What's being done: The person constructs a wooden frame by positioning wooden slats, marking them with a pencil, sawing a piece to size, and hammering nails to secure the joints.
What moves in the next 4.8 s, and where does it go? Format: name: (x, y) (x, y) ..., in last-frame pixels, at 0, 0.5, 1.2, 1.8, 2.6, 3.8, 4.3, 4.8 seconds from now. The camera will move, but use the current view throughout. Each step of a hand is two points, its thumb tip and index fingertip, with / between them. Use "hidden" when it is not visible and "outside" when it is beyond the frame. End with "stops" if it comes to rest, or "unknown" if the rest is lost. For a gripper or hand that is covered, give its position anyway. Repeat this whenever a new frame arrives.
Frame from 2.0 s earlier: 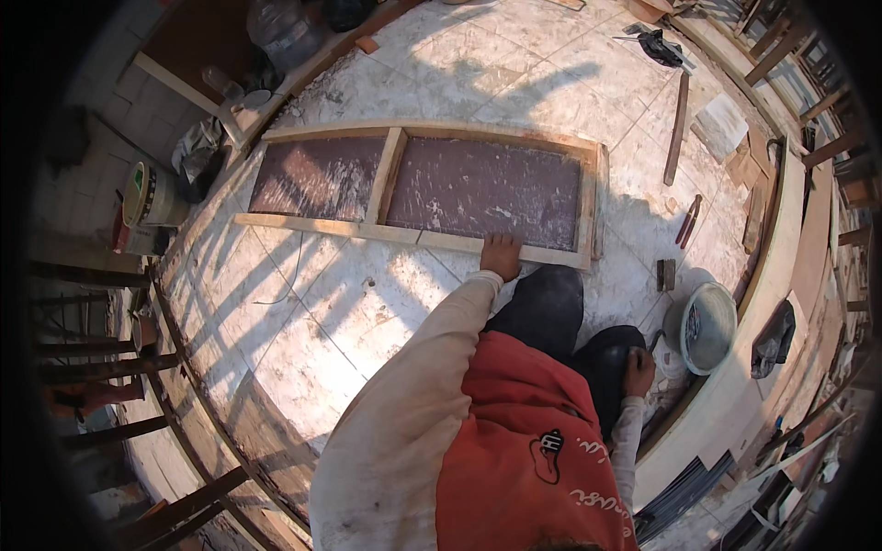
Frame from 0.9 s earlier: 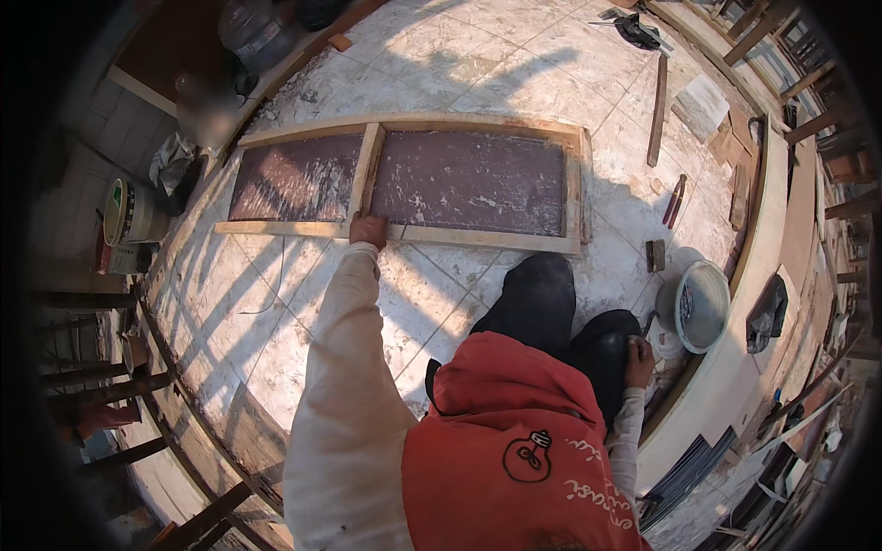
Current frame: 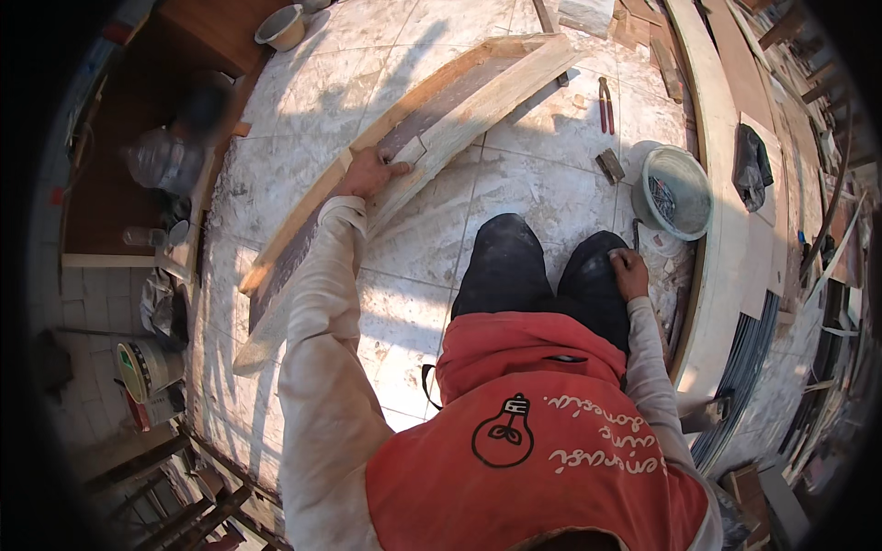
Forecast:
wooden frame with maroon panel: (386, 158) (395, 165) (406, 147) (408, 144) (388, 144) (406, 147) (422, 141) (429, 125)
short wooden slat: hidden hidden (680, 286) (655, 276) (638, 303) (517, 195) (524, 204) (524, 204)
left hand: (411, 169)/(398, 166) (456, 206)/(439, 191) (469, 202)/(455, 188) (479, 187)/(462, 177) (424, 161)/(413, 146) (480, 159)/(458, 151) (503, 147)/(482, 138) (519, 136)/(499, 125)
right hand: (612, 254)/(612, 252) (610, 242)/(609, 240) (643, 223)/(640, 222) (656, 289)/(673, 273) (645, 326)/(656, 310) (535, 188)/(538, 173) (619, 168)/(622, 161) (678, 171)/(679, 171)

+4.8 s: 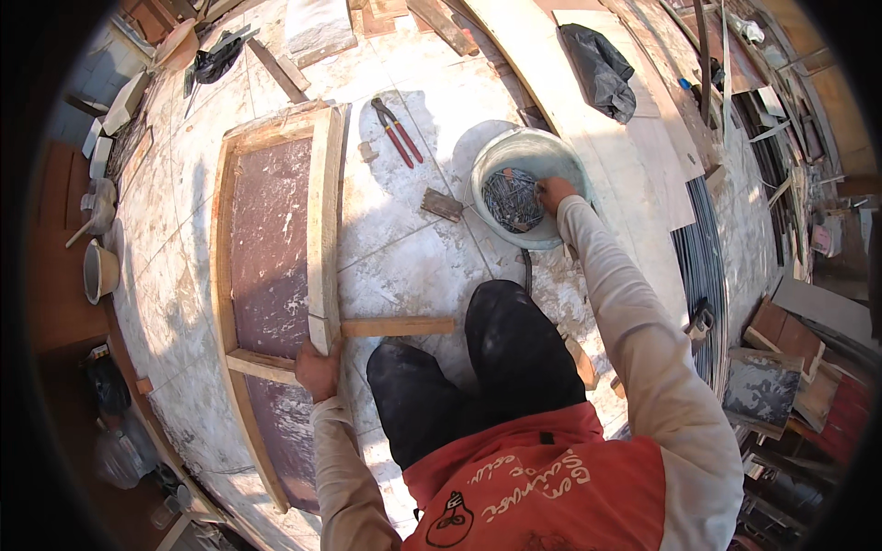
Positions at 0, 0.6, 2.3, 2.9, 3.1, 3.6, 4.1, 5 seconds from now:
wooden frame with maroon panel: (273, 310) (278, 333) (278, 333) (278, 333) (278, 333) (278, 333) (278, 333) (295, 354)
ball-peen hammer with wooden handle: hidden hidden (586, 396) (600, 430) (562, 452) (362, 459) (342, 441) (297, 438)
small metal nail: hidden hidden hidden (314, 414) (315, 411) (320, 406) (325, 403) (323, 395)
left hand: (339, 341)/(315, 341) (401, 345)/(387, 332) (396, 482)/(397, 473) (314, 419)/(312, 411) (313, 416)/(310, 408) (316, 414)/(310, 407) (317, 409)/(312, 401) (337, 414)/(326, 414)
right hand: (537, 195)/(538, 190) (537, 179)/(538, 178) (572, 400)/(582, 388) (593, 454)/(595, 447) (557, 493)/(555, 468) (414, 492)/(407, 468) (381, 467)/(387, 446) (346, 477)/(359, 464)

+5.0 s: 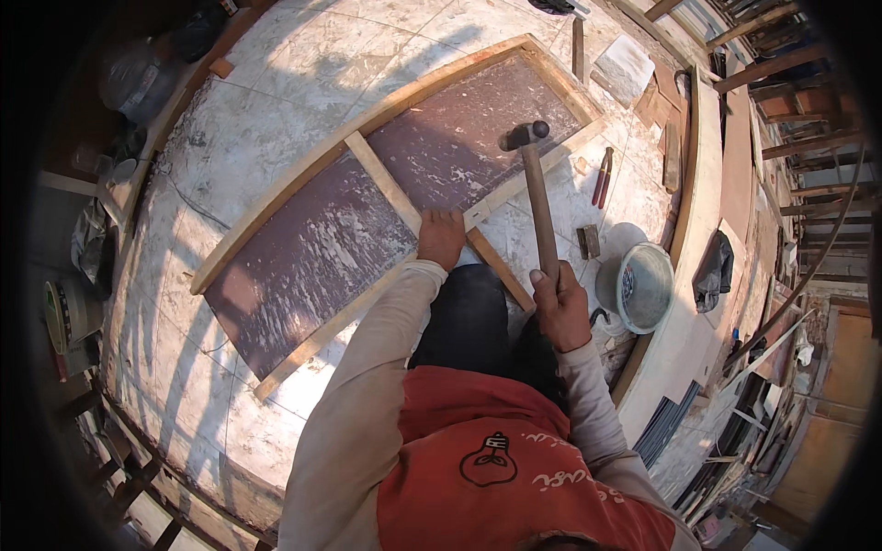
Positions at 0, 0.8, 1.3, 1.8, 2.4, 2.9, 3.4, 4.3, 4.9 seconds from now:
wooden frame with maroon panel: (400, 176) (403, 191) (425, 166) (414, 183) (406, 187) (401, 192) stops
ball-peen hammer with wooden handle: (540, 207) (609, 236) (577, 258) (537, 271) (513, 262) (507, 269) (511, 264) (591, 333) (536, 293)
left hand: (457, 241)/(453, 230) (465, 246)/(457, 234) (494, 235)/(483, 212) (478, 236)/(470, 222) (458, 242)/(459, 232) (454, 244)/(454, 234) (475, 252)/(455, 236) (471, 247)/(455, 230) (468, 249)/(451, 237)
right hand: (535, 273)/(542, 278) (575, 291)/(582, 291) (556, 290)/(561, 290) (536, 319)/(545, 311) (518, 302)/(527, 303) (515, 301)/(528, 308) (507, 302)/(515, 306) (535, 303)/(542, 312) (545, 298)/(555, 300)

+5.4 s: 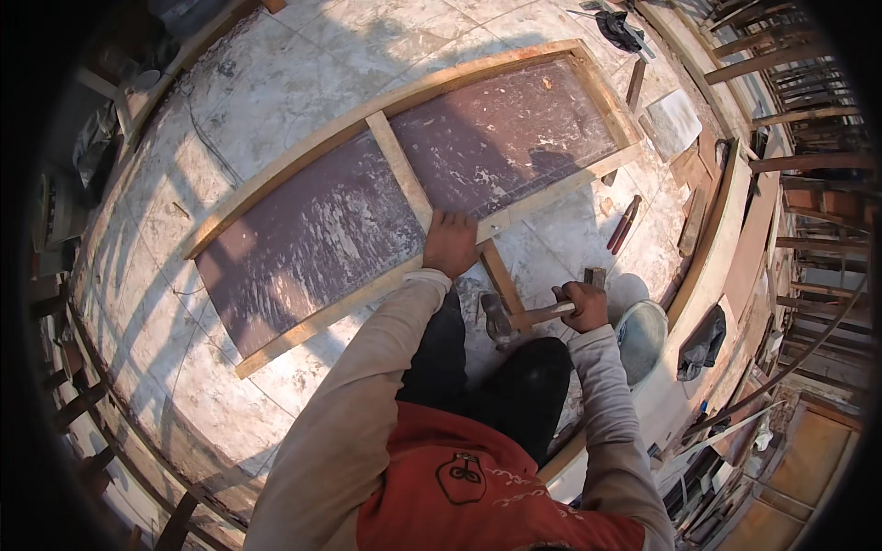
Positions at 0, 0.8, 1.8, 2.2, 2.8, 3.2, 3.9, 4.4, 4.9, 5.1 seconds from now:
wooden frame with maroon panel: (418, 169) (409, 178) (411, 179) (400, 179) (402, 190) (401, 192) (408, 177) (424, 161) (419, 173) (417, 168)
ball-peen hammer with wooden handle: (535, 317) (704, 265) (530, 291) (730, 543) (570, 351) (670, 321) (535, 388) (530, 278) (540, 274) (552, 274)
left hand: (479, 245)/(467, 226) (478, 256)/(459, 237) (480, 250)/(460, 232) (472, 253)/(451, 231) (473, 258)/(454, 238) (472, 263)/(452, 243) (477, 251)/(458, 231) (488, 239)/(471, 220) (481, 242)/(465, 227) (481, 245)/(465, 228)
right hand: (556, 295)/(564, 295) (643, 355)/(617, 342) (518, 319)/(525, 321) (700, 507)/(697, 441) (555, 364)/(557, 348) (596, 329)/(592, 330) (552, 325)/(566, 324) (570, 277)/(581, 275) (557, 299)/(566, 295) (527, 321)/(534, 326)

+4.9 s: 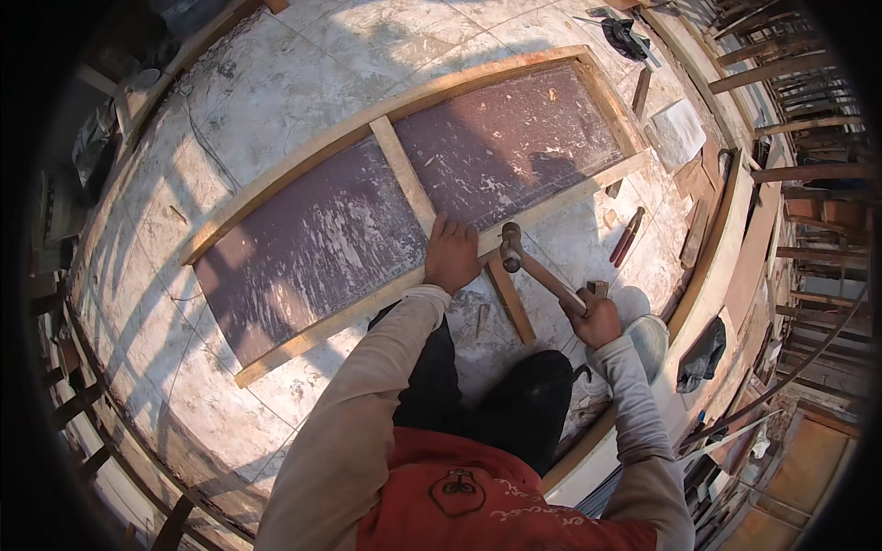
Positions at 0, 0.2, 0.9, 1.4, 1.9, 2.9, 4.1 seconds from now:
ball-peen hammer with wooden handle: (546, 280) (559, 281) (543, 297) (523, 299) (535, 290) (596, 384) (654, 248)
right hand: (563, 306)/(573, 301) (533, 330)/(540, 335) (521, 326)/(528, 332) (586, 323)/(577, 326) (600, 328)/(591, 340) (530, 330)/(533, 339) (600, 283)/(600, 293)

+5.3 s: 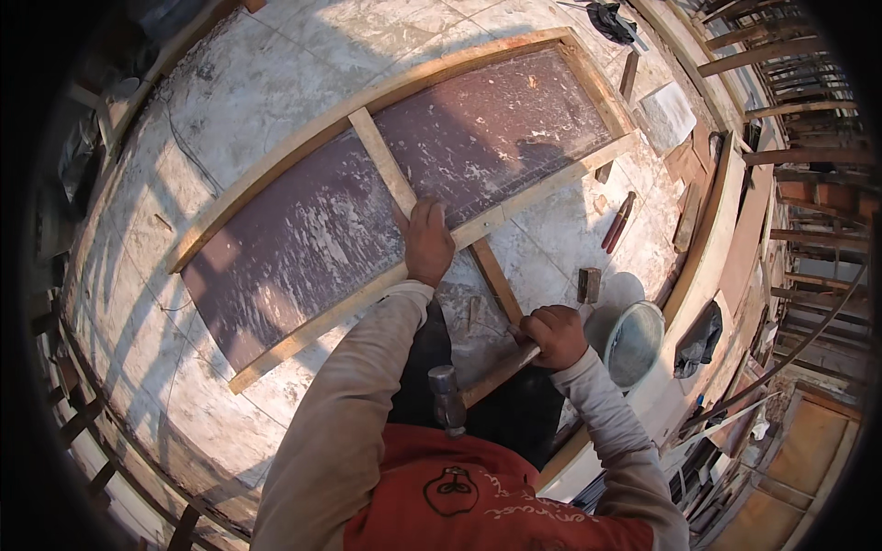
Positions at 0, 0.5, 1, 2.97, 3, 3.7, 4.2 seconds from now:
wooden frame with maroon panel: (404, 165) (404, 170) (414, 164) (436, 140) (435, 140) (472, 174) (537, 262)
ball-peen hammer with wooden handle: (493, 377) (595, 250) (493, 290) (592, 341) (590, 344) (625, 398) (604, 431)
left hand: (438, 223)/(444, 203) (446, 228)/(450, 221) (455, 211)/(456, 204) (470, 204)/(464, 185) (467, 200)/(462, 179) (307, 397)/(277, 378) (344, 500)/(308, 486)
right hand: (518, 330)/(525, 326) (561, 324)/(569, 323) (481, 320)/(495, 303) (564, 382)/(563, 381) (562, 387)/(561, 386) (620, 398)/(607, 403) (607, 430)/(599, 429)

